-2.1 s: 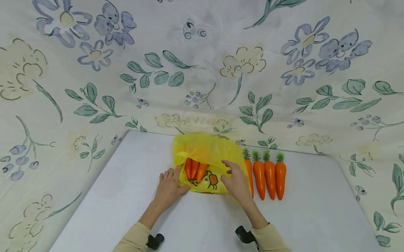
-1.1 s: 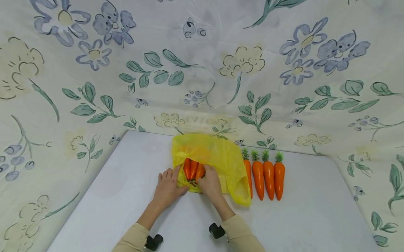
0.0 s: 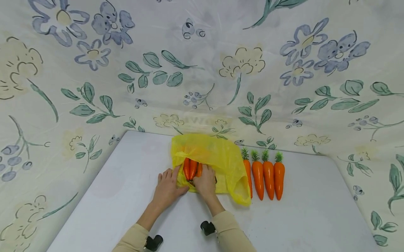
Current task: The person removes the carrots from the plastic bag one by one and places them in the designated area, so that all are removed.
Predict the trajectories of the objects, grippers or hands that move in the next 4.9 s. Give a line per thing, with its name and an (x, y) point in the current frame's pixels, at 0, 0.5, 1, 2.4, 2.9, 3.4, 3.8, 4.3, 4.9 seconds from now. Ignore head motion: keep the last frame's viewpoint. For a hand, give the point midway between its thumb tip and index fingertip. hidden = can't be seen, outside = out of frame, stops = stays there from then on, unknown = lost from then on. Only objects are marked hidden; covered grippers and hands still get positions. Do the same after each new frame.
light orange toy carrot: (200, 169) (201, 168) (202, 168) (208, 173) (210, 176) (207, 180) (202, 183) (202, 187) (202, 187)
right hand: (189, 171) (190, 170) (191, 170) (200, 178) (203, 181) (201, 186) (202, 189) (200, 193) (200, 193)

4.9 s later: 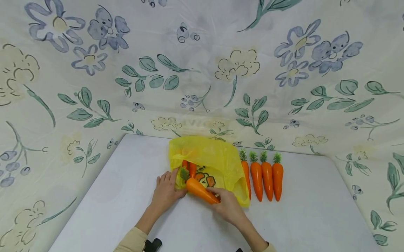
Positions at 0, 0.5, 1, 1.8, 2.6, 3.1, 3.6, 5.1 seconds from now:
light orange toy carrot: (199, 190) (205, 184) (217, 176) (248, 168) (283, 169) (292, 175) (289, 176) (288, 178)
right hand: (199, 196) (205, 190) (216, 183) (246, 177) (278, 177) (285, 184) (280, 186) (273, 176)

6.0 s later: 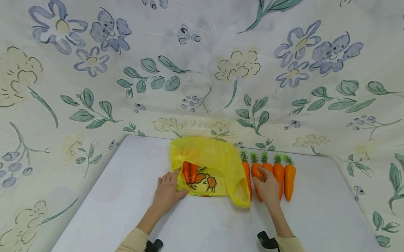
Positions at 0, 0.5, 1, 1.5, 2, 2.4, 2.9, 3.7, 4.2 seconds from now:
right hand: (245, 171) (227, 167) (208, 168) (194, 174) (188, 168) (185, 166) (185, 171) (187, 171) (190, 173)

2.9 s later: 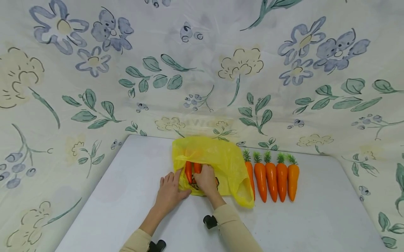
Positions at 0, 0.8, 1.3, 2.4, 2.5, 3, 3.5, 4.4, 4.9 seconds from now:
glossy orange toy carrot: (197, 168) (199, 168) (201, 170) (201, 174) (201, 176) (201, 179) (200, 183) (197, 177) (205, 172)
right hand: (188, 170) (189, 171) (192, 173) (195, 178) (195, 180) (196, 185) (195, 188) (194, 182) (203, 178)

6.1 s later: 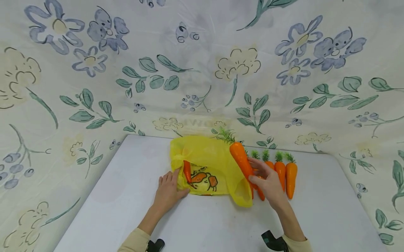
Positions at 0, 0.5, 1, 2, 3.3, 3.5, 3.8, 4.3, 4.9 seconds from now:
glossy orange toy carrot: (243, 161) (266, 167) (292, 164) (305, 174) (302, 178) stops
right hand: (237, 167) (259, 171) (285, 167) (297, 181) (295, 185) (292, 180) (270, 174) (203, 182) (179, 179)

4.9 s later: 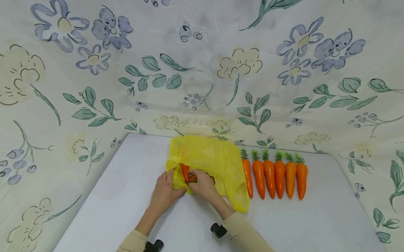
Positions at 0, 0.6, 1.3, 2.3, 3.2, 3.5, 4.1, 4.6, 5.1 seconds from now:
dark orange toy carrot: (185, 171) (184, 169) (182, 169) (188, 173) (191, 186) (194, 186) (199, 191) (207, 184) (214, 180)
right hand: (180, 177) (174, 166) (175, 170) (182, 176) (189, 191) (191, 192) (196, 195) (203, 190) (210, 185)

